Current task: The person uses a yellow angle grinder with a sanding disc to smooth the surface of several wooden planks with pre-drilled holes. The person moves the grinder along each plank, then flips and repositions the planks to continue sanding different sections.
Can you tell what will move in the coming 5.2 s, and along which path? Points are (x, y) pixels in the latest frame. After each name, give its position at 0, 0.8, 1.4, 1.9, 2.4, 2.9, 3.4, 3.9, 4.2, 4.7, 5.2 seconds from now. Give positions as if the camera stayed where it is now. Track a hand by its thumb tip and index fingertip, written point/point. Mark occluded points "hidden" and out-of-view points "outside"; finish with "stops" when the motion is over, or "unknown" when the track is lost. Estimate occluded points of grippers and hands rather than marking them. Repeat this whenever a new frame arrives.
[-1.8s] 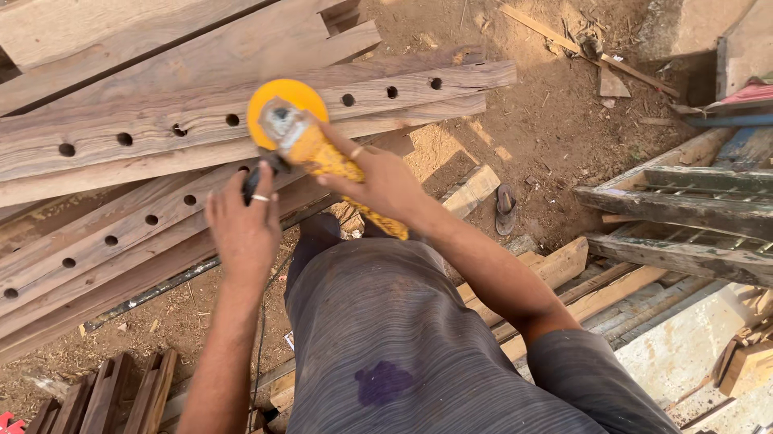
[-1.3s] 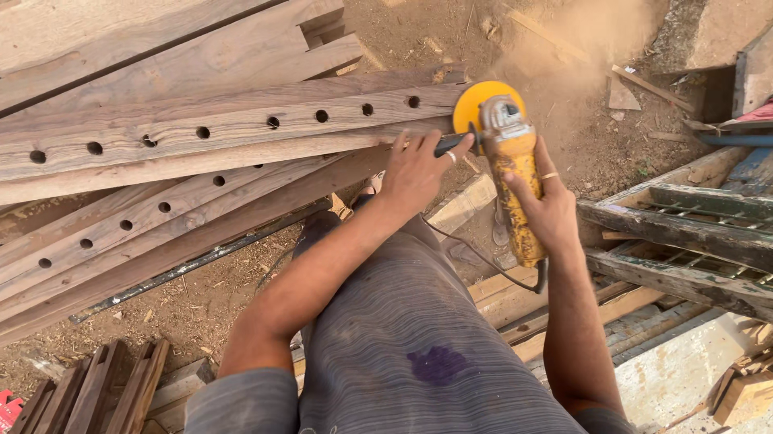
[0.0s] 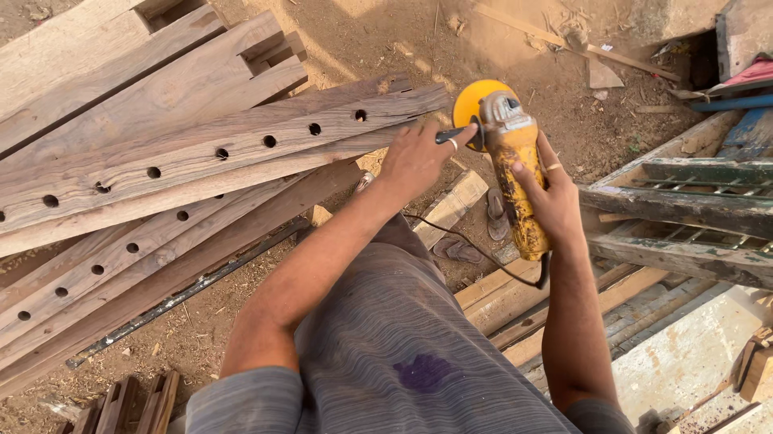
yellow angle grinder with sanding disc: (511, 154) (176, 173) (259, 148) (458, 205) (449, 173) (429, 168) (337, 188) (160, 221) (304, 193) (497, 160) (301, 210)
left hand: (440, 151)/(474, 127) (138, 212)/(122, 185) (206, 181)/(205, 149) (397, 185)/(433, 173) (388, 166)/(417, 147) (363, 165)/(390, 145) (272, 205)/(292, 178) (122, 259)/(107, 235) (250, 219)/(255, 194) (437, 137)/(469, 124) (243, 225)/(256, 200)
right hand: (515, 166)/(542, 131) (175, 193)/(192, 135) (264, 167)/(284, 119) (462, 209)/(482, 185) (455, 180)/(477, 153) (432, 177)/(455, 149) (339, 198)/(359, 160) (152, 240)/(170, 187) (305, 209)/(326, 166) (496, 162)/(511, 136) (302, 221)/(317, 178)

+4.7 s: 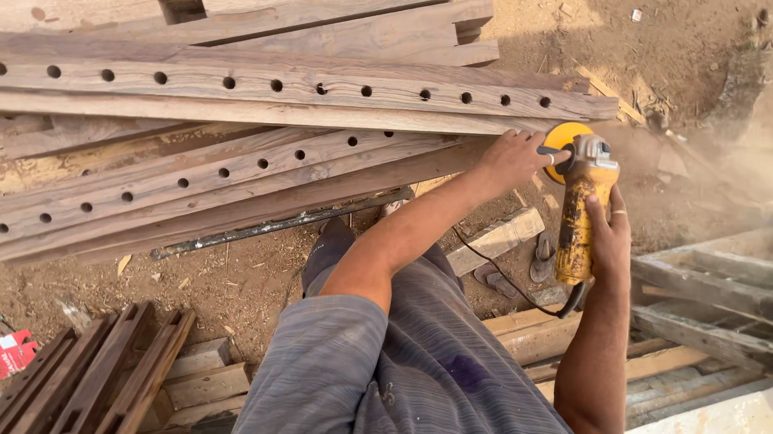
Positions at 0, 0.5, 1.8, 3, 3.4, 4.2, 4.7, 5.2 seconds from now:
yellow angle grinder with sanding disc: (586, 195) (402, 172) (218, 126) outside (49, 2) (182, 1) (313, 18) (434, 42)
left hand: (533, 156)/(569, 155) (338, 168)/(364, 149) (162, 143)/(172, 114) outside (9, 82)/outside (120, 72)/(93, 42) (231, 70)/(217, 47) (343, 88)/(333, 61)
right hand: (590, 195)/(607, 178) (402, 182)/(425, 150) (210, 139)/(248, 102) (82, 48)/outside (79, 56)/outside (204, 53)/outside (321, 64)/outside (436, 81)/(464, 1)

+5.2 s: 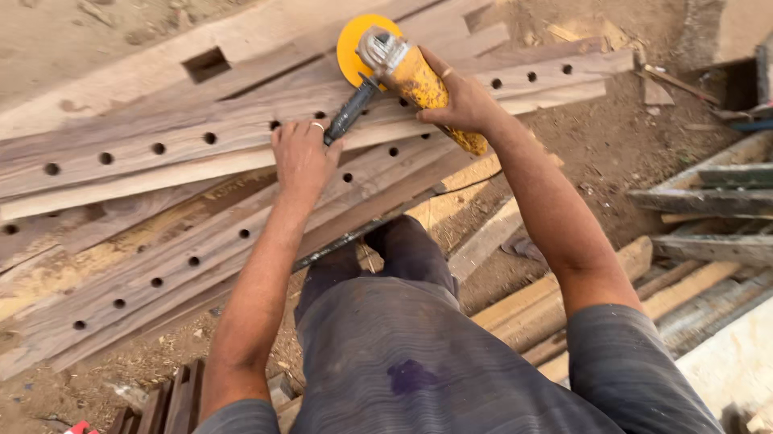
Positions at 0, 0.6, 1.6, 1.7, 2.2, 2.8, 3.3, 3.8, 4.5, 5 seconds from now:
yellow angle grinder with sanding disc: (412, 80) (550, 74) (653, 58) (660, 55) (710, 129) (656, 256) (685, 235) (699, 202) (723, 193) (677, 152)
long wooden plank with drilled holes: (314, 123) (314, 123) (314, 123) (314, 123) (314, 123) (368, 119) (380, 119) (390, 128) (433, 94) (520, 70)
left hand: (343, 142)/(327, 122) (475, 133)/(466, 113) (572, 112)/(565, 90) (576, 114)/(569, 92) (510, 143)/(503, 109) (490, 139)/(504, 77) (499, 139)/(520, 77) (479, 137)/(520, 99) (476, 117)/(498, 63) (534, 104)/(543, 53)
right hand: (423, 111)/(428, 35) (552, 114)/(564, 41) (642, 98)/(667, 27) (647, 97)/(672, 29) (685, 150)/(720, 123) (651, 265)/(635, 261) (688, 239)/(657, 231) (700, 210)/(670, 204) (704, 209)/(722, 191) (665, 187)/(705, 140)

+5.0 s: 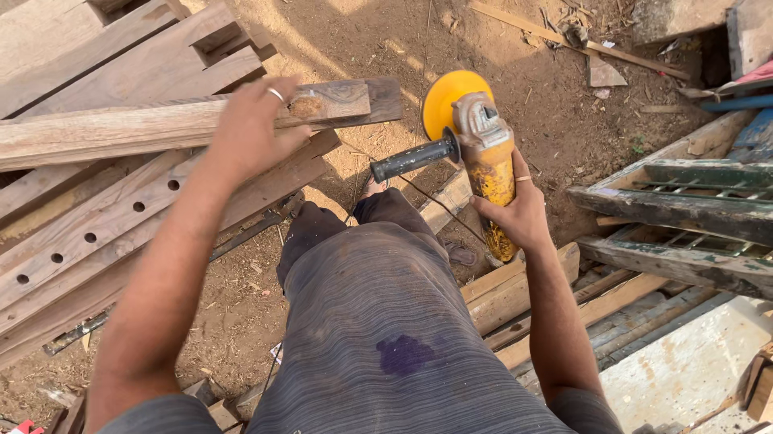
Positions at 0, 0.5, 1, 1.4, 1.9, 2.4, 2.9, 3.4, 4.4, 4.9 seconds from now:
yellow angle grinder with sanding disc: (487, 162) (499, 142) (493, 137) (502, 140) (493, 135) (513, 156) (528, 147) (476, 119) (492, 144) (485, 148)
long wooden plank with drilled holes: (163, 128) (259, 159) stops
left hand: (305, 133)/(296, 80) (419, 189)/(410, 158) (432, 190)/(417, 161) (436, 194)/(426, 165) (422, 186)/(411, 156) (450, 217)/(439, 187) (455, 199)/(446, 167) (413, 182)/(400, 151) (426, 200)/(419, 167) (421, 201)/(412, 171)
right hand: (475, 200)/(516, 145) (502, 191)/(524, 124) (506, 175)/(512, 101) (508, 180)/(517, 106) (502, 172)/(510, 97) (526, 197)/(526, 125) (538, 188)/(550, 111) (496, 159)/(493, 80) (506, 187)/(514, 108) (498, 188)/(506, 111)

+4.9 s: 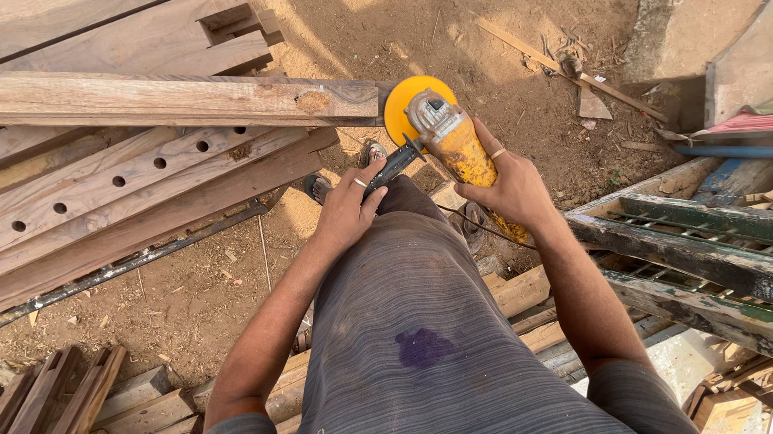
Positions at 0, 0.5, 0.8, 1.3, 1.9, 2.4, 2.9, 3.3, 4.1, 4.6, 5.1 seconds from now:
yellow angle grinder with sanding disc: (457, 147) (456, 128) (475, 154) (473, 141) (502, 224) (499, 232) (507, 233) (528, 214) (531, 206) (496, 143) (457, 92)
long wooden plank with drilled holes: (172, 100) (172, 100) (172, 100) (172, 100) (216, 124) (258, 121) (168, 121) (140, 119) (146, 115) (168, 116) (193, 110)
left hand: (384, 190)/(381, 158) (381, 175)/(375, 143) (400, 196)/(397, 165) (399, 170)/(398, 138) (340, 134)/(327, 72) (317, 141)/(338, 96) (343, 151)/(362, 94) (369, 112)/(352, 58) (371, 107)/(334, 73) (350, 109)/(331, 62) (389, 138)/(372, 114)
right hand: (462, 190)/(483, 114) (459, 175)/(480, 97) (476, 200)/(501, 125) (474, 185)/(504, 112) (484, 240)/(528, 215) (481, 246)/(519, 234) (489, 239)/(525, 221) (505, 225)/(535, 203) (508, 222)/(542, 196) (487, 179)/(523, 125) (470, 139)/(482, 61)

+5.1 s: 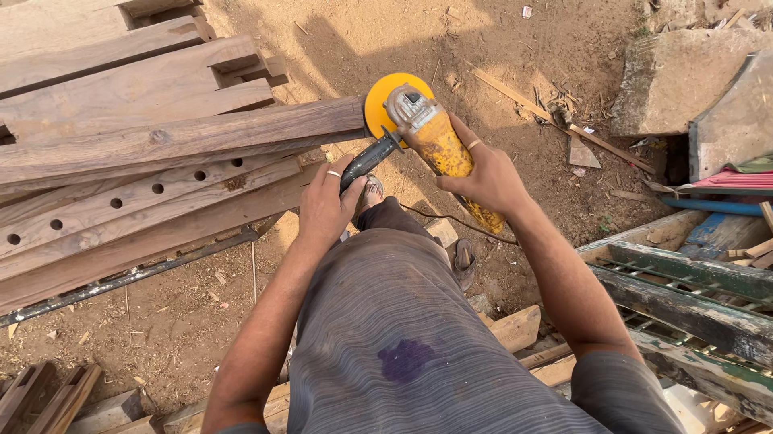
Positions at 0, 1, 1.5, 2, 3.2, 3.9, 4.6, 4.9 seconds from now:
yellow angle grinder with sanding disc: (432, 140) (441, 141) (440, 138) (439, 114) (449, 157) (452, 141) (446, 120) (444, 113)
left hand: (364, 179)/(349, 155) (381, 197)/(365, 173) (372, 183)/(360, 159) (373, 169)/(361, 143) (385, 206)/(378, 178) (387, 184)/(380, 156) (387, 175)/(378, 143) (378, 175)/(369, 144)
right hand: (444, 185)/(458, 112) (460, 183)/(461, 112) (448, 174)/(457, 100) (451, 154)/(458, 82) (461, 200)/(473, 127) (457, 181)/(477, 111) (461, 162)/(470, 91) (456, 154)/(463, 81)

